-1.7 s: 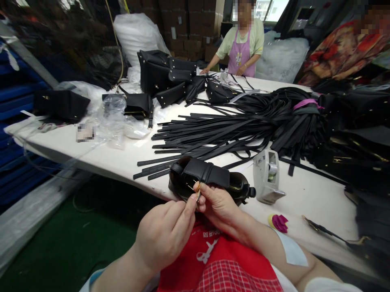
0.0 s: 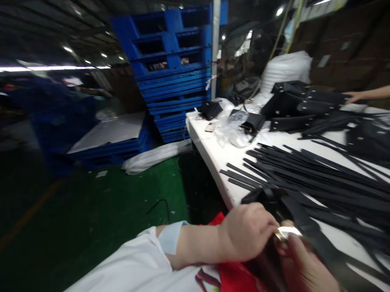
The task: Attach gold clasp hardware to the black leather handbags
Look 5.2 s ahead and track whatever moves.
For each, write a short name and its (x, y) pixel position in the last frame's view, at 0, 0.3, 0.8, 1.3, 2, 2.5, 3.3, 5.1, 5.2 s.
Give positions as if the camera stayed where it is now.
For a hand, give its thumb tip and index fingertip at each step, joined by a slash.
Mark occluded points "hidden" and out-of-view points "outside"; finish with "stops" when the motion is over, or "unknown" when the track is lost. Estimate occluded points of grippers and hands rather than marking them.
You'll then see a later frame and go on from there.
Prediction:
black leather handbag with gold clasp: (292, 227) (301, 234) (298, 233) (299, 230) (296, 228) (299, 229) (305, 232) (326, 254) (315, 245)
small wad of protective film: hidden hidden hidden (257, 218) (260, 220) (262, 221) (279, 228) (334, 227) (311, 197)
left hand: (274, 227)/(272, 229) (268, 223)/(275, 232) (263, 228)/(266, 239) (268, 225)/(273, 231) (268, 229)/(266, 237) (270, 224)/(274, 230) (293, 234)/(294, 240) (353, 247)/(361, 248) (329, 213)/(332, 210)
right hand: (278, 225)/(268, 224) (284, 223)/(277, 219) (272, 222)/(271, 226) (276, 223)/(272, 226) (276, 222)/(272, 222) (279, 229)/(275, 227) (298, 238)/(287, 235) (291, 240)/(288, 250) (294, 240)/(292, 252)

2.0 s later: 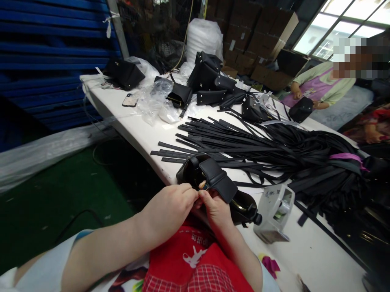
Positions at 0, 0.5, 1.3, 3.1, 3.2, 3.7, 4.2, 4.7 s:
black leather handbag with gold clasp: (214, 187) (215, 187) (219, 187) (231, 196) (225, 194) (219, 191) (210, 190) (213, 190)
small wad of protective film: (187, 194) (189, 194) (201, 195) (229, 182) (217, 161) hidden hidden hidden
left hand: (194, 199)/(194, 205) (195, 194)/(199, 197) (211, 194)/(212, 199) (239, 193)/(243, 191) (227, 171)/(230, 167) (188, 159)/(191, 157) (171, 145)/(178, 146) (179, 157)/(182, 153)
right hand: (200, 190)/(199, 189) (202, 194)/(201, 193) (216, 194)/(209, 196) (211, 198)/(210, 206) (213, 197)/(212, 207) (230, 196)/(217, 193) (217, 187)/(210, 183) (232, 186)/(232, 191)

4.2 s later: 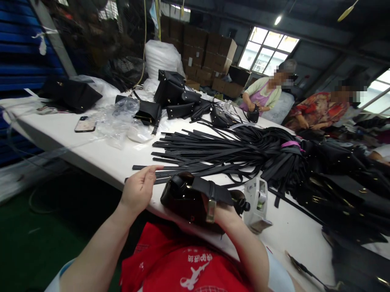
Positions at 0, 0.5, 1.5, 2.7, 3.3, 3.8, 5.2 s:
black leather handbag with gold clasp: (200, 203) (203, 202) (208, 199) (203, 196) (203, 192) (205, 193) (212, 207)
left hand: (152, 169)/(159, 168) (162, 180)/(165, 174) (181, 191)/(185, 183) (177, 184)/(179, 181) (177, 181)/(177, 180) (180, 179)/(179, 179) (222, 180)/(218, 182)
right hand: (205, 198)/(198, 196) (219, 193)/(219, 198) (183, 200)/(187, 194) (188, 193)/(188, 184) (213, 166)/(201, 171) (221, 176)/(215, 178) (221, 190)/(226, 200)

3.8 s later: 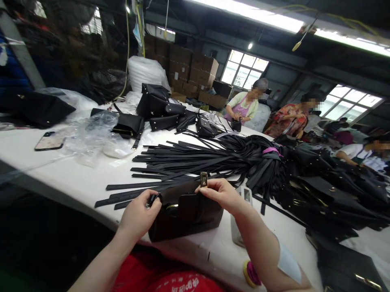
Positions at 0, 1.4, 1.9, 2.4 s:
black leather handbag with gold clasp: (186, 211) (190, 227) (193, 226) (196, 225)
left hand: (158, 198)/(159, 198) (199, 196)/(197, 199) unknown
right hand: (200, 191)/(195, 193) (200, 207)/(206, 217) unknown

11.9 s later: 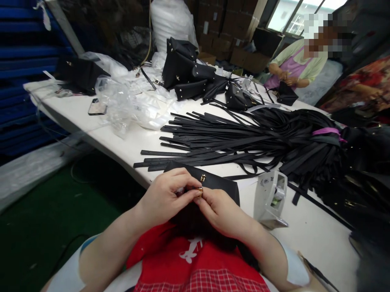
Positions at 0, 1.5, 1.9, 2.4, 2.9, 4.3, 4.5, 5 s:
small wad of protective film: (181, 191) (185, 204) (154, 211) hidden hidden hidden hidden hidden
left hand: (198, 190)/(202, 191) (197, 200)/(199, 207) (178, 203)/(180, 204) (201, 199)/(207, 194) (197, 187)/(197, 193) (193, 197)/(197, 203) (194, 199)/(198, 204) (188, 188)/(189, 193)
right hand: (196, 199)/(192, 204) (203, 199)/(200, 208) (205, 188)/(200, 201) (205, 201)/(200, 208) (205, 208)/(193, 208) (201, 210)/(190, 196) (201, 210)/(191, 195) (205, 202)/(196, 188)

